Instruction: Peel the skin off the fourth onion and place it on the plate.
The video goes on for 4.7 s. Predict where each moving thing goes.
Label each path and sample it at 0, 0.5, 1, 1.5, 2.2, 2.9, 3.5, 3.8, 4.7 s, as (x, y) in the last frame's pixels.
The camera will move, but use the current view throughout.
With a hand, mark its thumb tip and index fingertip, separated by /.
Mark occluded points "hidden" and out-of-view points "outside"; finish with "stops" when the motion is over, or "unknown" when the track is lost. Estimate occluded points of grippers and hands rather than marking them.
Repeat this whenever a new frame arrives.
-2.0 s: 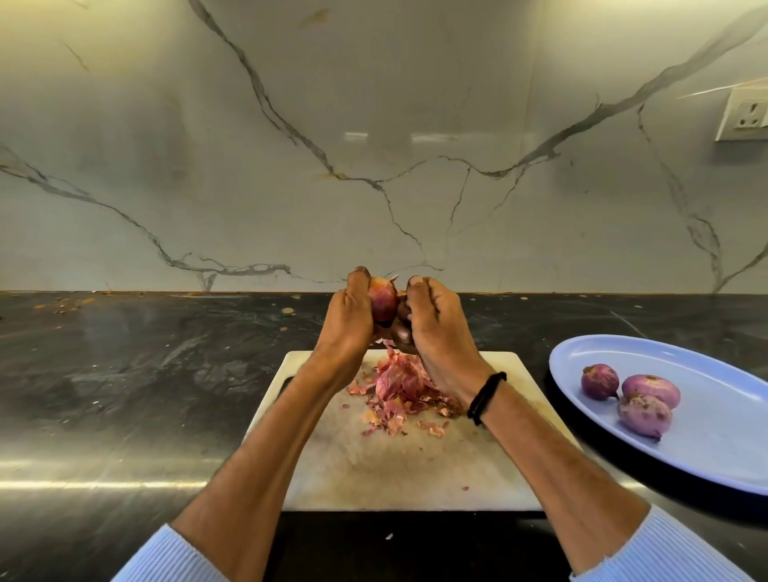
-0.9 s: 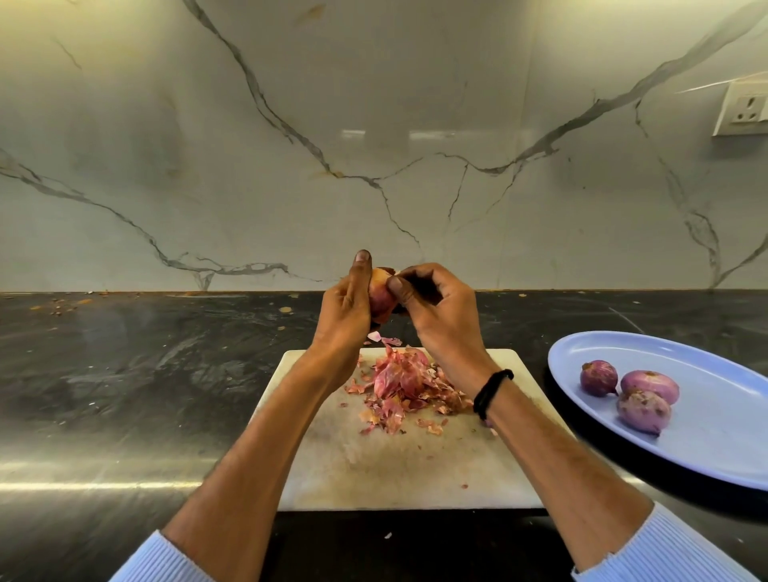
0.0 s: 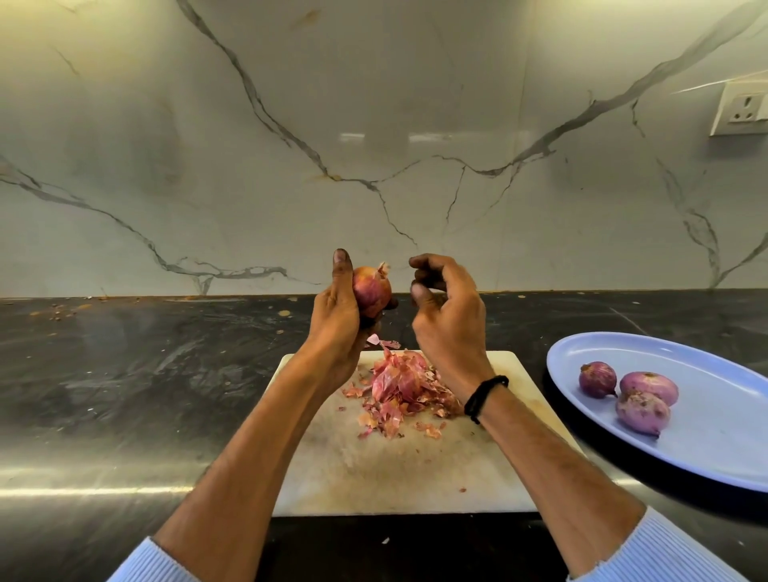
small red onion: (371, 290) (383, 289) (403, 292) (379, 282) (381, 281) (382, 278) (372, 257) (384, 258) (373, 256)
left hand: (344, 252)/(378, 280) (377, 270)/(399, 276) (389, 282)/(405, 277) (358, 261)/(381, 273) (358, 267)/(384, 280) (365, 269)/(384, 267) (370, 250)/(375, 236) (384, 257)/(382, 239) (366, 262)/(367, 236)
right hand: (416, 285)/(415, 262) (401, 285)/(403, 273) (433, 274)/(426, 273) (393, 299)/(399, 261) (388, 299)/(401, 283) (394, 292)/(401, 282) (396, 253)/(397, 252) (416, 257)/(414, 255) (390, 273)/(393, 248)

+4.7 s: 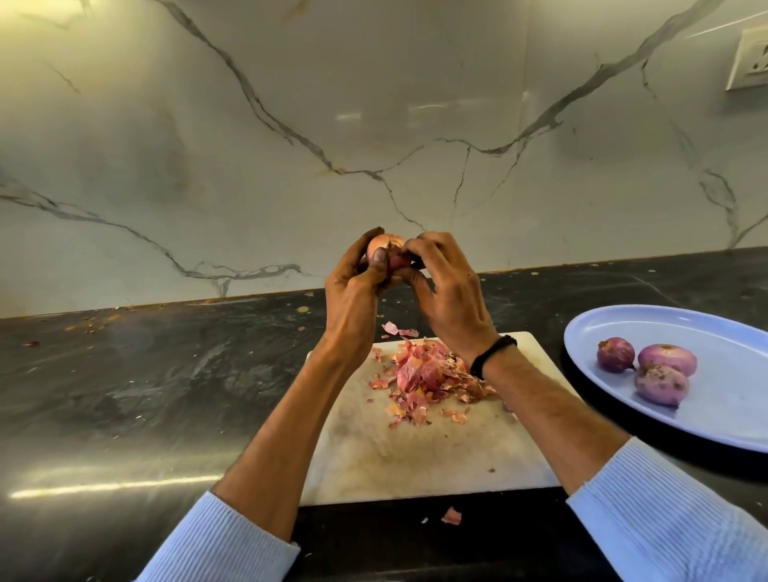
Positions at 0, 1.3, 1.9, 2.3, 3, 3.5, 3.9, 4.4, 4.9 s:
small red onion: (388, 254) (388, 270) (387, 278) (383, 274) (388, 260) (383, 261) (389, 259) (389, 253) (388, 264)
left hand: (381, 261)/(380, 235) (359, 245)/(396, 257) (369, 247)/(395, 270) (358, 246)/(387, 273) (370, 244)/(402, 270) (367, 241)/(382, 257) (365, 254)/(385, 252) (387, 262)/(377, 235) (394, 276)/(381, 243)
right hand: (405, 269)/(406, 245) (390, 293)/(393, 253) (389, 295)/(389, 256) (393, 288)/(399, 264) (391, 266)/(399, 248) (426, 256)/(428, 254) (386, 280)/(401, 250) (400, 266)/(412, 248) (412, 265)/(412, 256)

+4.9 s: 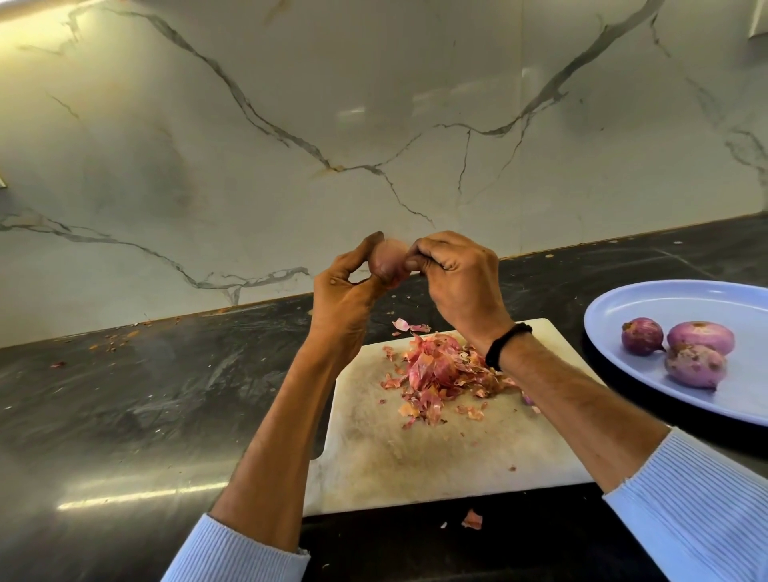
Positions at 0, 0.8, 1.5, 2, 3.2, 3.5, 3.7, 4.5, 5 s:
left hand: (397, 271)/(381, 238) (398, 265)/(377, 234) (404, 263)/(380, 232) (402, 273)/(381, 238) (374, 250)/(381, 235) stops
right hand: (415, 258)/(415, 249) (420, 275)/(412, 259) (410, 247)/(413, 237) (426, 276)/(417, 259) (396, 272)/(407, 239) (397, 272)/(406, 239) stops

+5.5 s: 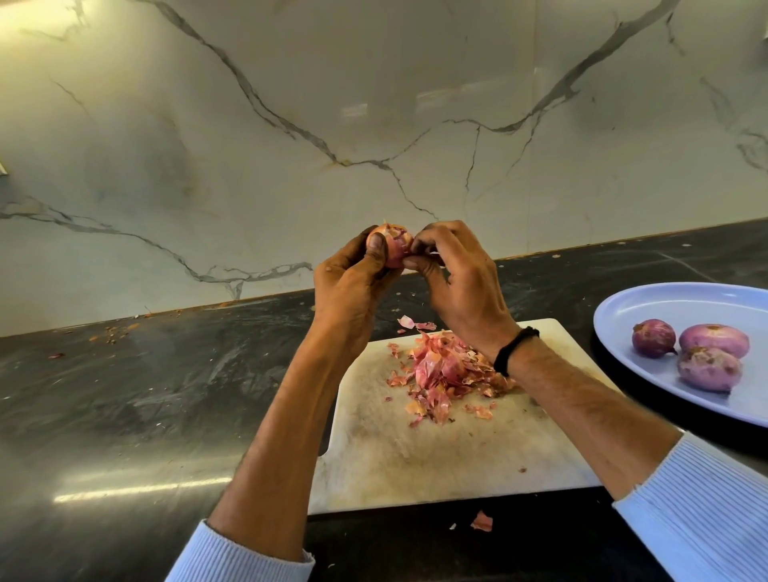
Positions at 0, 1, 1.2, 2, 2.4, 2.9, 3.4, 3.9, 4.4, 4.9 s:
small red onion: (390, 246) (390, 247) (395, 243) (395, 251) (399, 255) (392, 252) (393, 241) (403, 243) (410, 251) (384, 247)
left hand: (378, 240)/(394, 233) (373, 244)/(380, 232) (384, 252)/(387, 236) (370, 236)/(397, 246) (379, 243)/(403, 245) (366, 262)/(389, 243) (377, 261)/(382, 220) (393, 253)/(396, 226) (397, 258)/(398, 237) (355, 251)/(379, 237)
right hand: (412, 256)/(418, 243) (410, 249)/(417, 227) (413, 249)/(418, 238) (399, 255)/(413, 232) (415, 246)/(420, 241) (431, 253)/(429, 230) (409, 261)/(419, 229) (406, 242)/(412, 230) (425, 246)/(425, 233) (413, 250)/(414, 231)

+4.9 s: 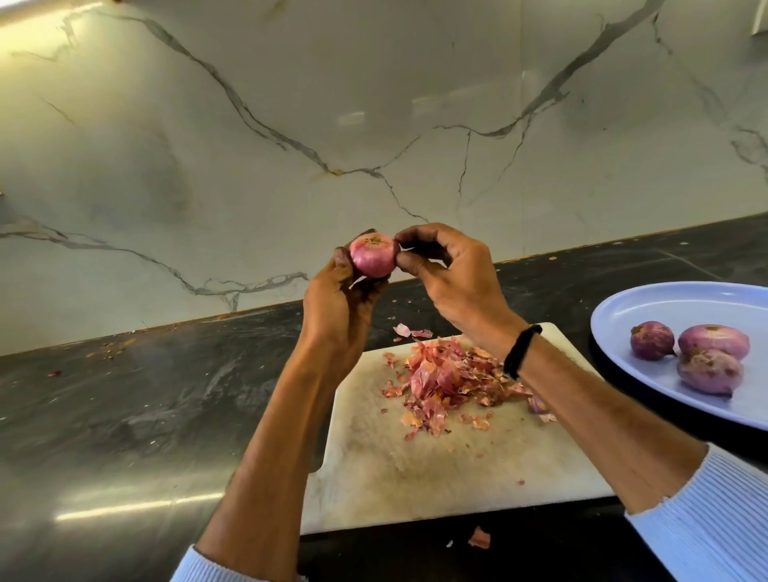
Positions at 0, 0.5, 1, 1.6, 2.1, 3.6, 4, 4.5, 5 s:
small red onion: (373, 256) (369, 265) (372, 272) (368, 270) (356, 266) (362, 272) (372, 276) (377, 277) (362, 277)
left hand: (344, 260)/(368, 246) (327, 237)/(368, 235) (337, 237)/(392, 257) (341, 238)/(379, 256) (318, 234)/(360, 252) (333, 240)/(376, 273) (354, 244)/(384, 282) (354, 248)/(394, 290) (339, 254)/(372, 282)
right hand: (402, 258)/(402, 239) (380, 280)/(393, 243) (385, 283)/(387, 249) (383, 285)/(384, 265) (398, 269)/(393, 239) (386, 272)/(389, 262) (391, 279)/(393, 272) (413, 281)/(397, 276) (425, 274)/(410, 258)

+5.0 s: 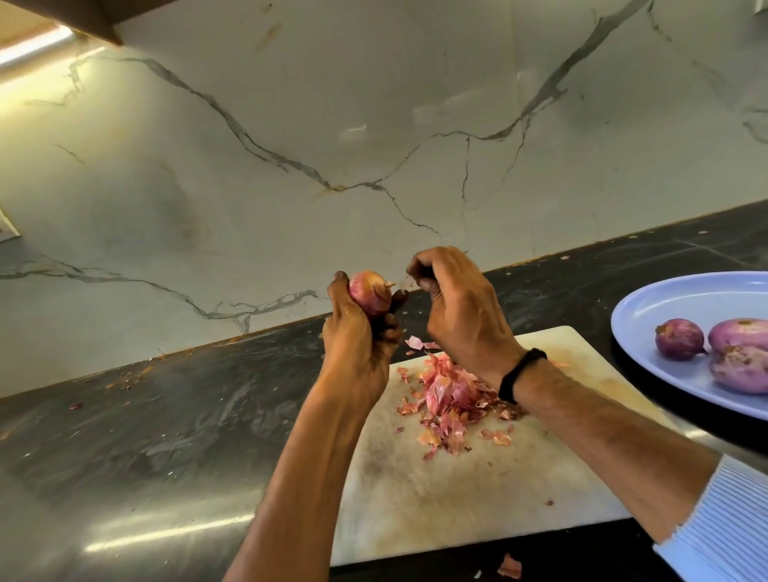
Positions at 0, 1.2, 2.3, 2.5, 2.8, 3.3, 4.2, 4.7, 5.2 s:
small red onion: (370, 294) (402, 301) (385, 313) (381, 322) (376, 323) (390, 314) (361, 301) (360, 303) (363, 287)
left hand: (345, 273)/(381, 298) (383, 263)/(408, 311) (380, 277)/(399, 306) (371, 290)/(388, 320) (368, 305)/(378, 319) (372, 295)/(395, 308) (345, 272)/(375, 288) (341, 268)/(365, 289) (323, 255)/(359, 275)
right hand: (434, 286)/(417, 271) (428, 301)/(419, 304) (414, 308)/(414, 322) (412, 317)/(395, 327) (404, 311)/(389, 318) (421, 291)/(413, 303) (375, 324)/(377, 279) (382, 317)/(382, 298) (393, 284)/(397, 272)

